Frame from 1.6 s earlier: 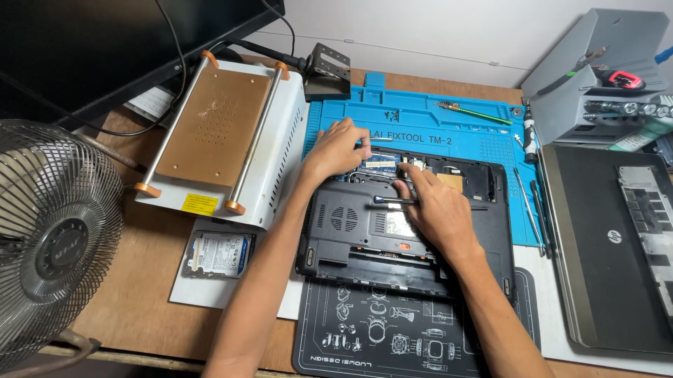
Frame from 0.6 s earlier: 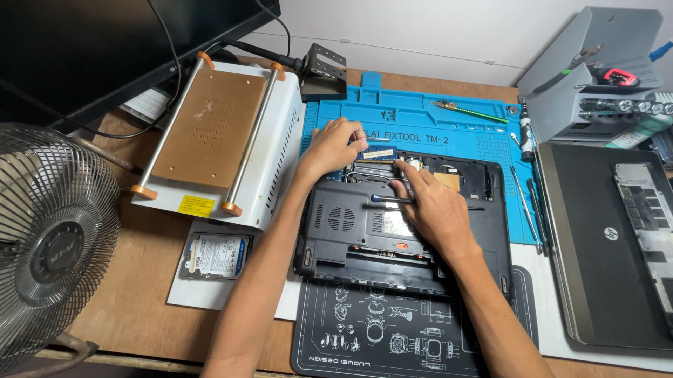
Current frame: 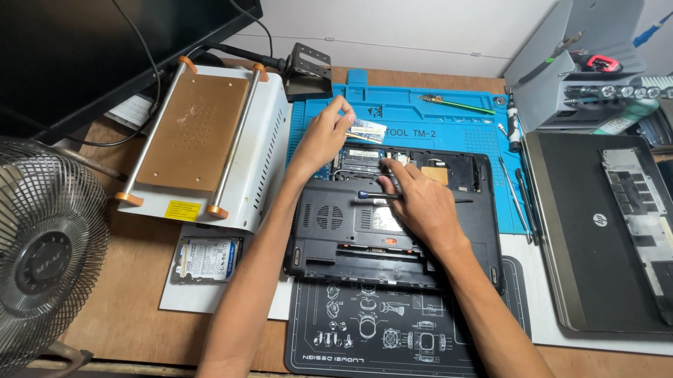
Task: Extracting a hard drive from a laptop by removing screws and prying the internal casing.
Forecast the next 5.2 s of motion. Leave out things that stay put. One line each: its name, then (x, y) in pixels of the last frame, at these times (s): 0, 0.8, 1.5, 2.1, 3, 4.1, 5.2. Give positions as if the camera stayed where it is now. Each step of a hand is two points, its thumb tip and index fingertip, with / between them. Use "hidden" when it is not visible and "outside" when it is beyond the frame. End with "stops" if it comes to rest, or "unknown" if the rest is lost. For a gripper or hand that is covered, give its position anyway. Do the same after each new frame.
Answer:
blue RAM module: (367, 131) (376, 96) stops
left hand: (348, 117)/(351, 121) (361, 89)/(364, 85) (359, 131)/(359, 116) (352, 147)/(357, 143) (346, 149)/(356, 143) (345, 150)/(360, 143) (357, 147)/(357, 148)

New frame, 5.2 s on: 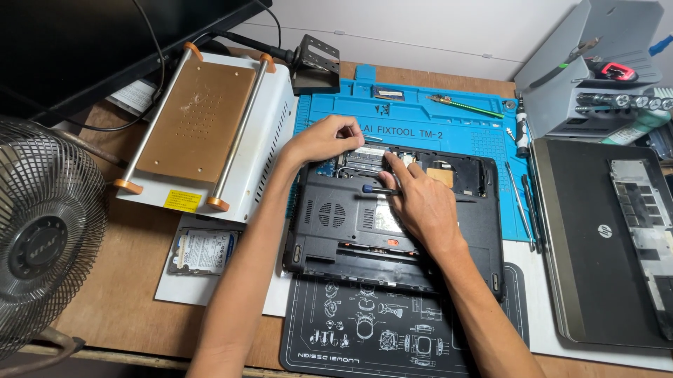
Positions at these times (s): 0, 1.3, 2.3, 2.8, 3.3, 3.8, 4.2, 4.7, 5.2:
dark RAM module with white label: (368, 156) (368, 156) (369, 144) (376, 141) (378, 140) (381, 129) (393, 91) stops
left hand: (363, 144)/(363, 145) (361, 146)/(358, 149) (359, 132)/(358, 138) (367, 134)/(371, 135) (374, 150)/(380, 134) (376, 139)/(377, 129) (392, 98)/(388, 91) (388, 100)/(385, 98) (393, 102)/(394, 85)
right hand: (383, 175)/(387, 158) (383, 175)/(387, 159) (384, 176)/(387, 158) (384, 174)/(392, 151) (384, 175)/(391, 149) (387, 174)/(395, 146) (389, 173)/(395, 151) stops

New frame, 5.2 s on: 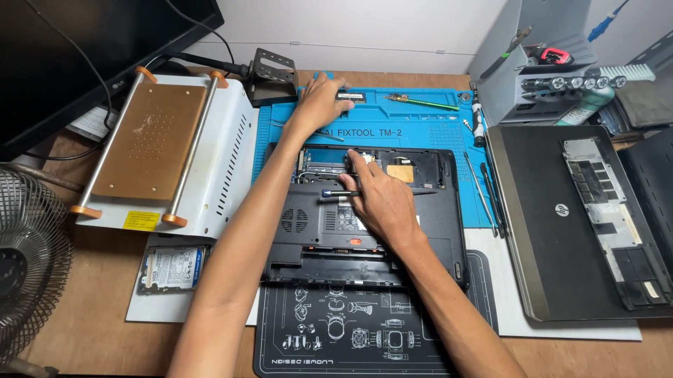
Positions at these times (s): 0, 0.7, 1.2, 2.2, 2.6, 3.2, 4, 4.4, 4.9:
black screwdriver with blue cap: (360, 193) (359, 193) (358, 193) (364, 182) (342, 134) (380, 166) (390, 172) (390, 183) (392, 183)
left hand: (348, 105)/(348, 88) (287, 148)/(294, 139) (279, 149)/(289, 140) (279, 150)/(289, 143) (252, 132)/(281, 135) (262, 138)/(286, 140) (273, 142)/(288, 140) stops
right hand: (342, 178)/(350, 154) (342, 178)/(348, 159) (340, 178)/(346, 161) (347, 177)/(352, 162) (339, 138)/(331, 125) (384, 161)/(382, 157) (393, 170)/(385, 169) (393, 186)/(394, 184) (397, 180)/(402, 171)

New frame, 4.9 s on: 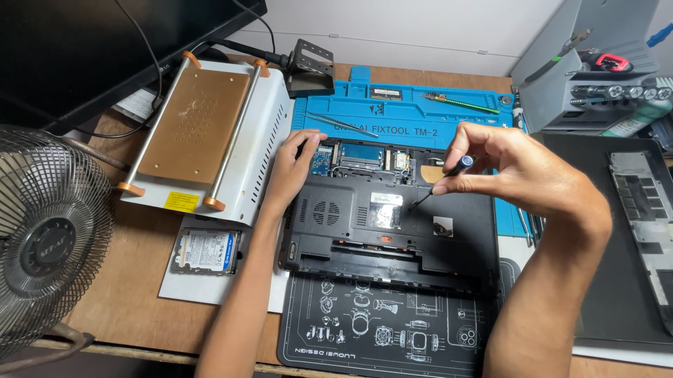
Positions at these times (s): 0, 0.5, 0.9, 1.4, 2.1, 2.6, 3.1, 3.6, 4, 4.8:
left hand: (316, 137)/(329, 136) (317, 138)/(329, 137) (317, 138)/(329, 137) (318, 138)/(329, 137) (318, 139)/(329, 137) (414, 186)/(433, 171) (435, 189)/(440, 192) (446, 190)/(443, 195) (440, 188)/(432, 194) (437, 193)/(436, 199)
right hand: (445, 182)/(452, 174) (448, 181)/(459, 175) (450, 179)/(459, 174) (448, 181)/(455, 176) (443, 179)/(442, 173) (447, 179)/(448, 172) (439, 181)/(448, 168) (443, 189)/(456, 177) (449, 185)/(467, 174) (445, 195)/(458, 183)

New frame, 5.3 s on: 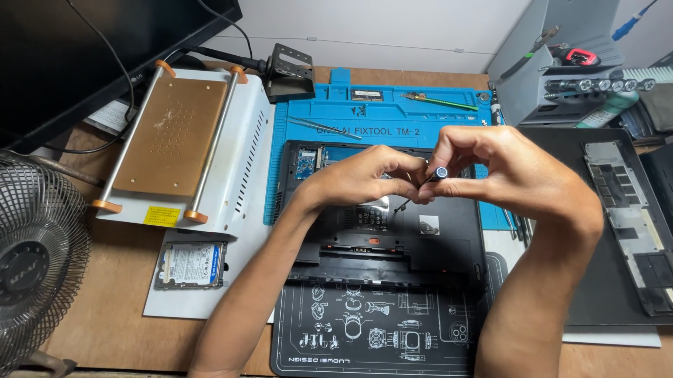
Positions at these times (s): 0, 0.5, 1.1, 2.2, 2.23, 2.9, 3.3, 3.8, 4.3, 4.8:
left hand: (420, 198)/(429, 199) (423, 197)/(428, 190) (425, 200)/(436, 200) (431, 204)/(439, 195) (430, 201)/(439, 194) (433, 206)/(425, 191) (426, 186)/(429, 187) (420, 190)/(434, 193) (423, 196)/(429, 194) (432, 203)/(421, 189)
right hand: (427, 191)/(435, 185) (433, 186)/(424, 179) (443, 188)/(429, 176) (434, 182)/(427, 173) stops

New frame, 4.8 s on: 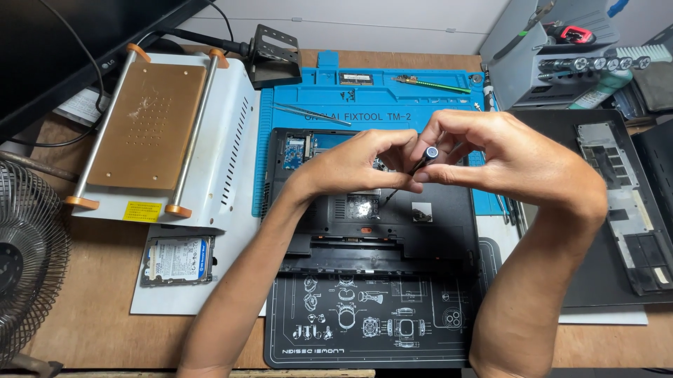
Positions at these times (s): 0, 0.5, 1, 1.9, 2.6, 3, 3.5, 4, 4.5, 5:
left hand: (423, 190)/(411, 176) (419, 185)/(424, 179) (415, 182)/(426, 179) (423, 194)/(414, 180) (416, 193)/(414, 183) (410, 184)/(410, 187) (412, 188)/(415, 187) (419, 189)/(428, 177) (420, 191)/(419, 180) (426, 195)/(417, 175)

